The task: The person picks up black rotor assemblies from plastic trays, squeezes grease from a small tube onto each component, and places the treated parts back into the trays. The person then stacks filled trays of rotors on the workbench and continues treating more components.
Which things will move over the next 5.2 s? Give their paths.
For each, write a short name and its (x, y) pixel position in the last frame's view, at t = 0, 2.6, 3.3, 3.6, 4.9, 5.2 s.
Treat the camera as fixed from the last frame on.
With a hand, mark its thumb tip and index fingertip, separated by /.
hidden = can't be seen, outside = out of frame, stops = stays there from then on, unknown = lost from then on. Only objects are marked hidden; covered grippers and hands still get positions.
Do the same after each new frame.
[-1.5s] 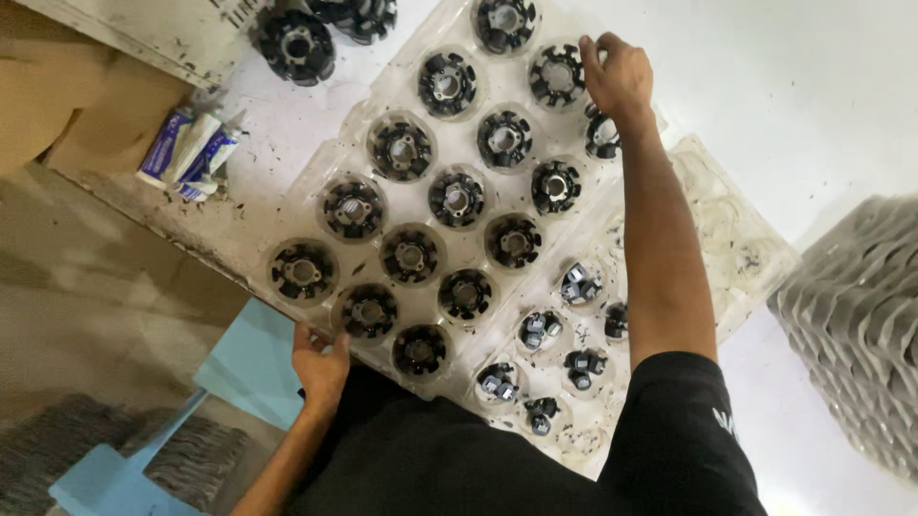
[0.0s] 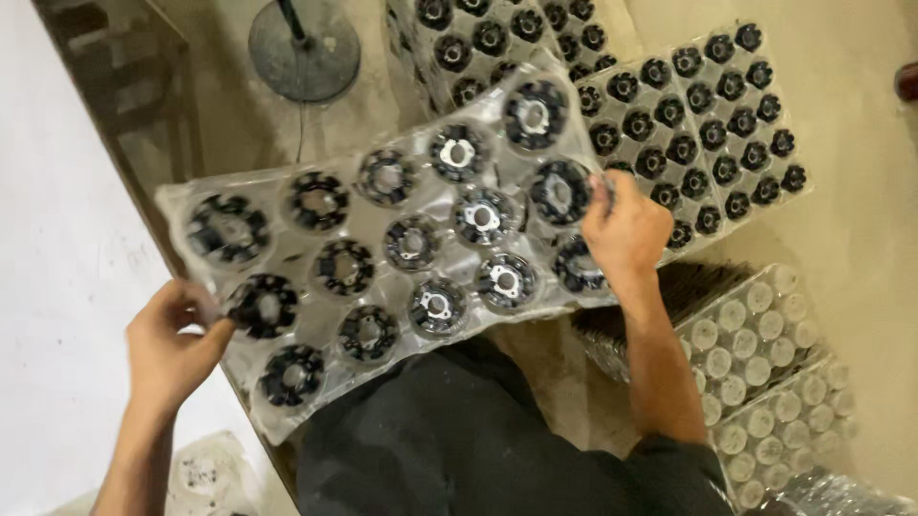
clear tray full of black rotors: (409, 244) hidden (557, 34) outside stops

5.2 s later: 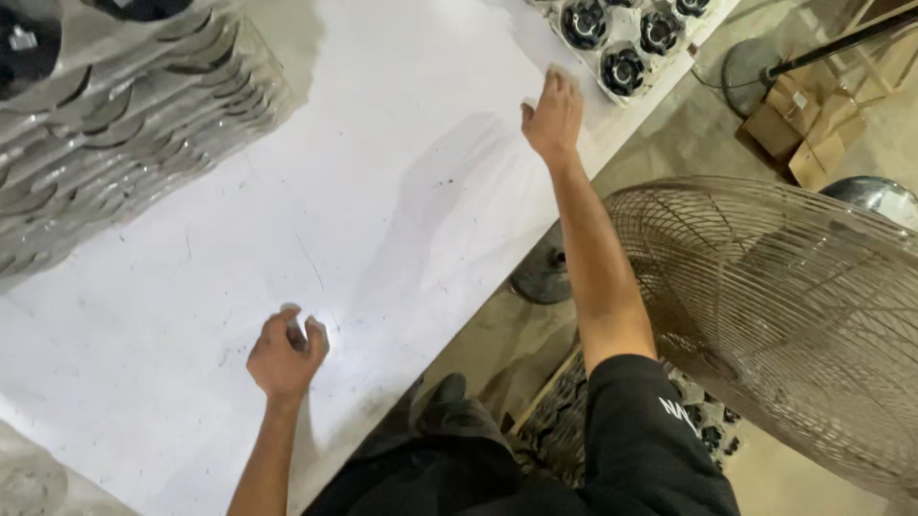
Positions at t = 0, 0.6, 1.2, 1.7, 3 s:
clear tray full of black rotors: (634, 29) (619, 52) (461, 174) (392, 234) (442, 445)
left hand: (310, 320)/(296, 312) (309, 327)/(294, 323) (316, 365)/(314, 347) (287, 367)/(271, 364) (213, 374)/(208, 339)
right hand: (518, 99)/(547, 58) (551, 77)/(557, 56) (372, 333)/(365, 316) (385, 210)/(380, 196) (571, 475)/(586, 447)

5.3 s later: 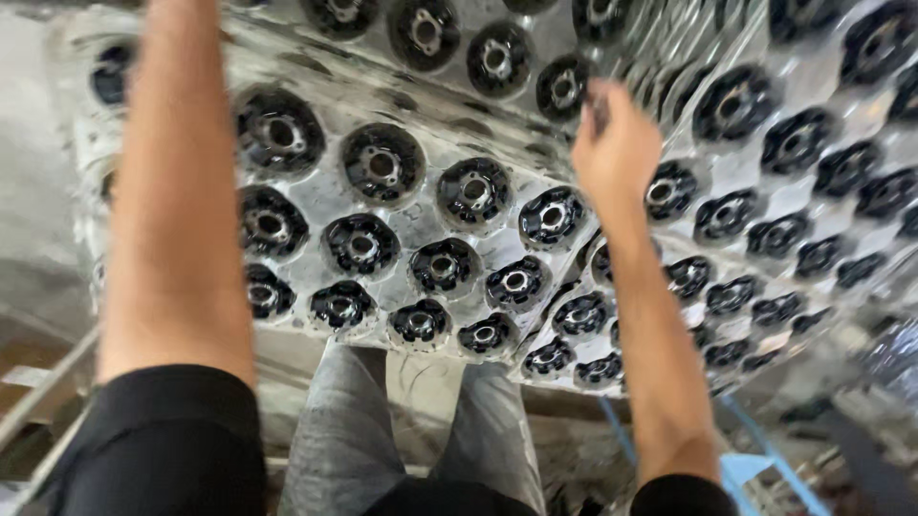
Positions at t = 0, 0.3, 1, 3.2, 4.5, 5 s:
clear tray full of black rotors: (459, 36) (474, 8) (474, 8) (474, 8) hidden hidden
right hand: (571, 64)/(580, 31) (531, 341)/(526, 324) outside outside outside outside

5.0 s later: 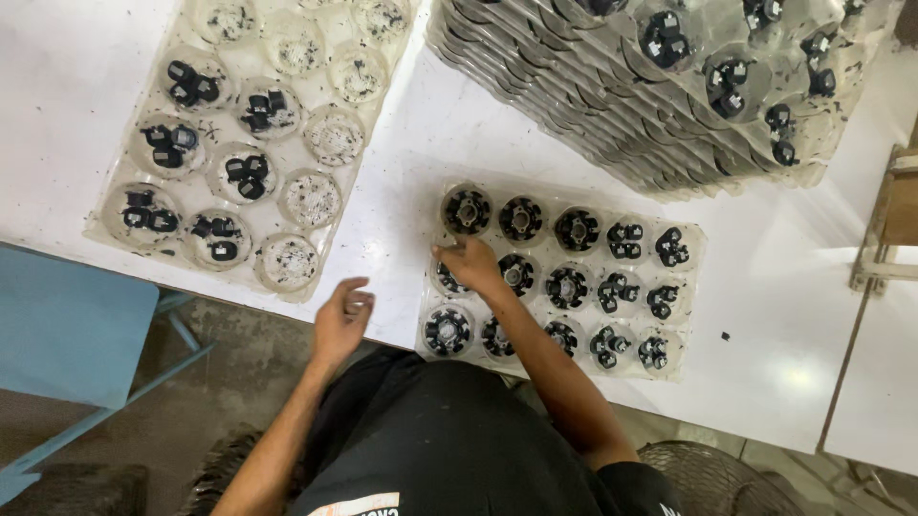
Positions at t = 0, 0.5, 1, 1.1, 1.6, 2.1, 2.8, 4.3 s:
half-empty clear tray of small black parts: (262, 115) (269, 115) (255, 122) (242, 127) (302, 146) (528, 83) (666, 48) (620, 58)
stack of clear plastic trays: (645, 93) (645, 93) (645, 93) (645, 93) (645, 93) (645, 93) (645, 93) (568, 118)
left hand: (369, 303)/(365, 279) (230, 259)/(198, 261) (143, 268)/(117, 254) (103, 270)/(78, 256) (10, 211)/outside outside outside outside
right hand: (429, 245)/(444, 245) (416, 126)/(425, 111) (346, 71)/(358, 50) (349, 92)/(360, 73) (474, 197)/(496, 177) (707, 213)/(748, 214) (777, 125)/(796, 136) (725, 165)/(721, 161)

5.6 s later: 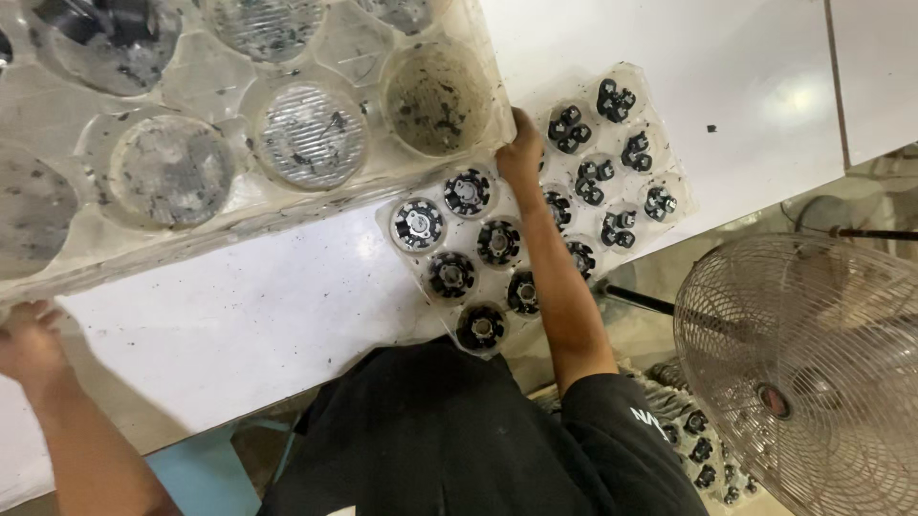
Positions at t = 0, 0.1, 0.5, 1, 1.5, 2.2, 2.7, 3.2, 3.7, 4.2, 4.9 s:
half-empty clear tray of small black parts: (215, 79) (167, 52) stops
bunch of small black parts: (568, 129) (568, 129) (567, 120) (565, 125) (574, 120) (485, 172) outside outside stops
bunch of small black parts: (615, 99) (615, 99) (615, 99) (615, 99) (615, 99) (615, 99) (615, 99) (615, 99) (615, 99) (605, 110) (642, 104)
left hand: (22, 295)/(26, 277) (42, 333)/(28, 318) (116, 388)/(95, 377) (140, 386)/(120, 375) (132, 389)/(122, 375) (184, 370)/(136, 362) (177, 365)/(137, 358) (191, 368)/(155, 366) (182, 395)/(131, 378) (175, 397)/(125, 384) (180, 389)/(132, 378)
right hand: (486, 117)/(494, 98) (536, 124)/(548, 101) (546, 127)/(579, 101) (540, 104)/(557, 98) (541, 129)/(553, 116) (515, 201)/(471, 162) outside (311, 270)/(295, 261) (608, 122)/(624, 101) (588, 100)/(607, 92) (623, 82)/(640, 77)

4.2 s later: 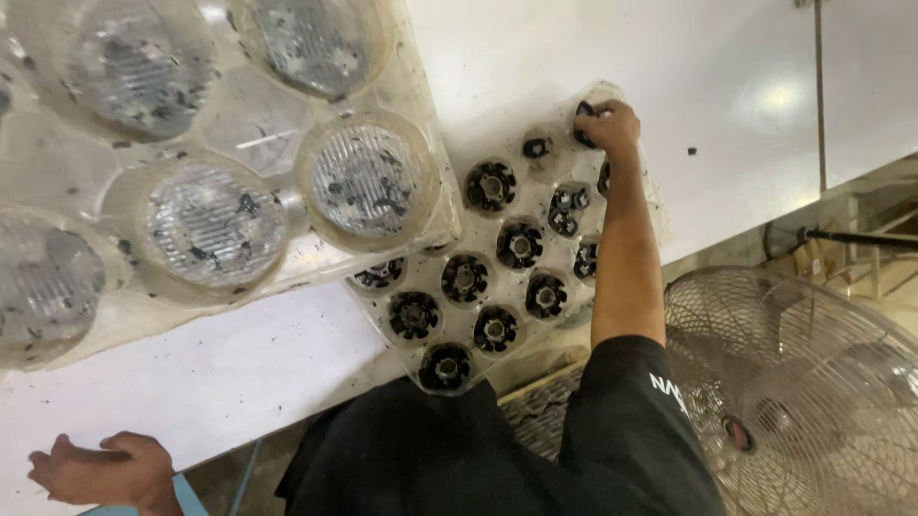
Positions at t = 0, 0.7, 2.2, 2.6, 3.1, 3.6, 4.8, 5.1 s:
bunch of small black parts: (588, 123) (626, 121) outside stops
bunch of small black parts: (568, 209) (568, 209) (568, 209) (568, 209) (572, 205) (567, 206) outside outside
left hand: (105, 444)/(42, 436) (111, 434)/(51, 427) (121, 424)/(74, 420) (107, 439)/(50, 430) (101, 441)/(47, 433) (102, 443)/(48, 435) (107, 423)/(51, 422) (110, 423)/(54, 422)
right hand: (571, 114)/(592, 105) (609, 100)/(628, 93) (581, 97)/(603, 72) (575, 221)/(593, 190) (550, 216)/(583, 183) (548, 211)/(574, 190) (136, 264)/(108, 194) (3, 234)/outside

